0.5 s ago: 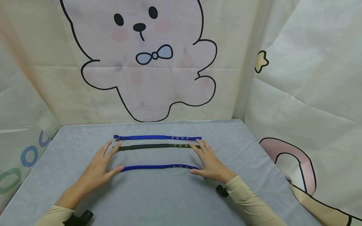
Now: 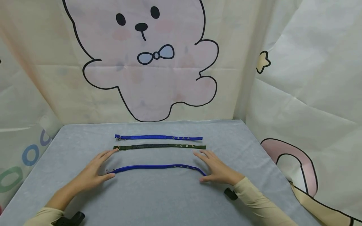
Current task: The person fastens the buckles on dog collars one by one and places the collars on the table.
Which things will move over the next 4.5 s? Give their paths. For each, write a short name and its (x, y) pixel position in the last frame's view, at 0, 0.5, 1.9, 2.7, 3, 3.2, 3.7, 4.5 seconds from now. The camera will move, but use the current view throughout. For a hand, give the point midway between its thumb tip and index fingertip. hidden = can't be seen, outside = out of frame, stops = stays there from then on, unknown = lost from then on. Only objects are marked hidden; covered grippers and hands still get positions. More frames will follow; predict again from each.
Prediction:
left hand: (118, 162) (112, 171) (112, 163) (119, 150) (124, 146) (126, 145) (127, 145) (138, 145)
right hand: (199, 168) (205, 172) (203, 156) (195, 142) (192, 138) (189, 136) (184, 137) (177, 146)

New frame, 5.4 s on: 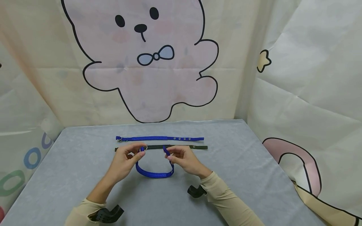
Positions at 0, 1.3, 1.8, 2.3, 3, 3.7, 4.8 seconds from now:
left hand: (147, 150) (158, 157) (159, 158) (159, 159) (160, 161) (162, 163) (161, 160)
right hand: (168, 156) (162, 162) (161, 162) (161, 162) (160, 162) (160, 162) (164, 158)

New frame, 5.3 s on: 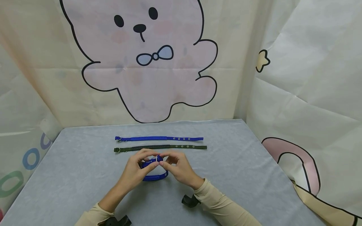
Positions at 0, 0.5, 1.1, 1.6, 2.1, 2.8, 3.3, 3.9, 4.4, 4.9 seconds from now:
blue dog collar: (154, 169) (154, 169) (153, 173) (154, 174) stops
left hand: (161, 159) (161, 160) (162, 163) (163, 167) (164, 165) (158, 159) (159, 157) (161, 162) (162, 162) (164, 164)
right hand: (161, 161) (162, 159) (161, 160) (162, 158) (164, 154) (163, 158) (162, 160) stops

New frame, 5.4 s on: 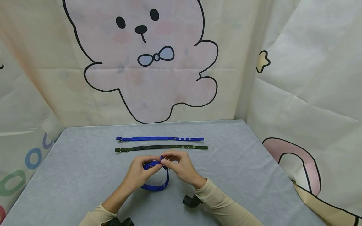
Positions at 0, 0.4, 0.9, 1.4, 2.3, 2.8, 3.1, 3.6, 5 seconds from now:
right hand: (162, 160) (163, 159) (163, 158) (163, 158) (168, 152) (167, 151) (168, 151) (171, 148) (173, 146)

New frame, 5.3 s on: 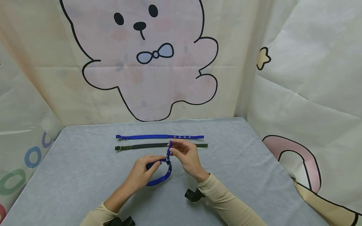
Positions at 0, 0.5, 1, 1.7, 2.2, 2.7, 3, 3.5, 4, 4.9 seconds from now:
left hand: (166, 161) (165, 160) (164, 160) (161, 160) stops
right hand: (171, 146) (168, 152) (165, 155) (165, 155) (166, 154) (164, 155) (165, 158) (166, 159) (164, 156) (163, 159)

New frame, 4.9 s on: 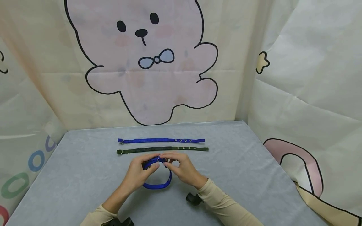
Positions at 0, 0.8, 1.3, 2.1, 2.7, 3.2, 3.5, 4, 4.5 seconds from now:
blue dog collar: (157, 173) (155, 168) (156, 167) (157, 168) (152, 170) (143, 177) (138, 180) (128, 186) (120, 189)
left hand: (161, 160) (153, 153) (150, 156) (149, 161) (145, 161) (136, 168) (131, 171) (122, 175) (114, 178)
right hand: (163, 162) (166, 158) (168, 156) (168, 157) (163, 160) (156, 168) (151, 172) (143, 179) (135, 184)

